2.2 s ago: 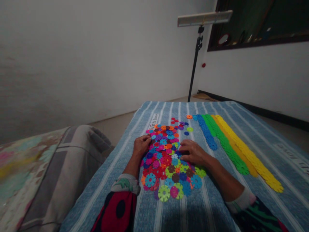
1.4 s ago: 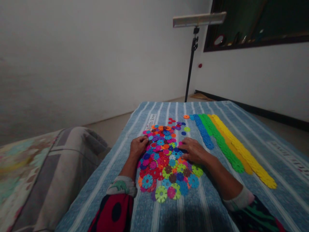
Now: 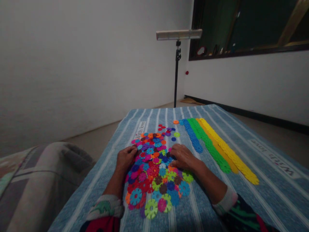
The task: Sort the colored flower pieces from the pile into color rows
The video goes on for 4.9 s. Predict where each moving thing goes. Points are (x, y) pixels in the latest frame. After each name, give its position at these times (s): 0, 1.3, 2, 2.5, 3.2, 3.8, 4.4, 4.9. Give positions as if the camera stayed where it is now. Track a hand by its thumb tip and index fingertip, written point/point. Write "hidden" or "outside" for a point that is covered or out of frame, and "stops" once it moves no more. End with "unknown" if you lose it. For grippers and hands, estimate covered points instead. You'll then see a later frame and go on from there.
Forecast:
blue flower piece: (169, 155) (200, 149) hidden hidden (200, 154) stops
right hand: (169, 167)/(171, 158) (200, 146)/(199, 149) (187, 152)/(185, 154) (180, 161)/(180, 162) (160, 188)/(162, 183) (160, 176)/(158, 171) (149, 195)/(151, 196) (151, 190)/(152, 191)

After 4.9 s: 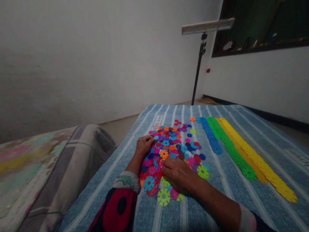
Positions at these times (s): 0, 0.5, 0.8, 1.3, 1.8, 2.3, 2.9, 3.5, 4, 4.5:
left hand: (154, 139)/(155, 141) (154, 140)/(155, 141) (154, 140)/(155, 141) (153, 140)/(155, 142) (153, 141)/(155, 142) (160, 147)/(156, 144) (158, 147)/(155, 146) (155, 141)/(153, 143) stops
right hand: (164, 175)/(165, 176) (162, 180)/(164, 181) (171, 167)/(172, 170) (169, 170)/(171, 170) (166, 170)/(166, 163) (170, 165)/(171, 164) (170, 165)/(171, 164) (170, 165)/(171, 164) (171, 161)/(172, 164) (169, 136)/(173, 136)

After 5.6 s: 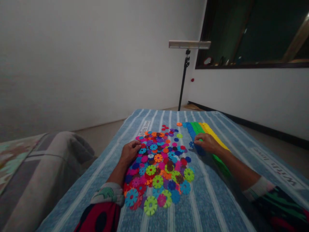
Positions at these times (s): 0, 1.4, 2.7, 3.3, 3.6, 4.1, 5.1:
light blue flower piece: hidden hidden hidden hidden hidden (181, 149) (184, 126)
right hand: (195, 142)/(194, 144) (161, 145)/(164, 145) (179, 150)/(177, 153) (176, 163)/(175, 163) (176, 161)/(176, 162) (185, 148)/(184, 151) (186, 126)/(185, 127)

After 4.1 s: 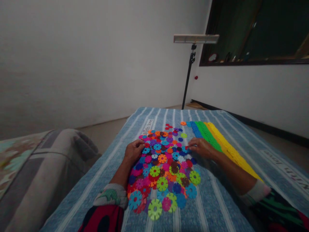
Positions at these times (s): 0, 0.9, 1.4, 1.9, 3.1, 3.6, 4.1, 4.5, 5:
light blue flower piece: (186, 149) (188, 125) (185, 127) (187, 126) hidden hidden hidden hidden hidden
light blue flower piece: hidden hidden hidden (166, 135) (187, 124) (188, 126) stops
right hand: (190, 149)/(188, 151) (190, 125)/(188, 126) (186, 127)/(184, 128) (168, 139)/(167, 141) (188, 124)/(187, 125) (191, 126)/(189, 127) (169, 131)/(169, 133) (152, 134)/(155, 135) (160, 130)/(159, 132)

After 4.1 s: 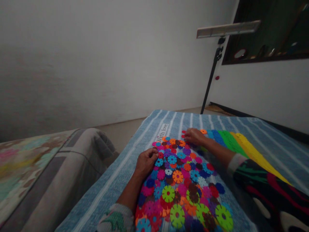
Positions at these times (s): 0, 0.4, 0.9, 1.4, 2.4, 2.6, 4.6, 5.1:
light blue flower piece: hidden hidden (175, 137) (210, 134) (210, 137) (210, 137) hidden hidden
right hand: (186, 138)/(186, 140) (167, 139)/(171, 140) (176, 136)/(175, 137) (212, 133)/(210, 134) (171, 140)/(172, 143) (158, 145)/(160, 146) unknown

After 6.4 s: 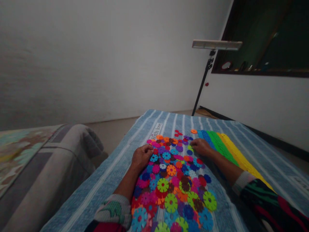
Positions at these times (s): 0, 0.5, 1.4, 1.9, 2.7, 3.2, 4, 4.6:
lime green flower piece: (191, 148) (191, 147) hidden hidden hidden (205, 162) (190, 130) (187, 130)
lime green flower piece: (210, 201) (210, 201) (210, 201) (210, 201) (207, 198) (205, 164) (189, 131) (187, 131)

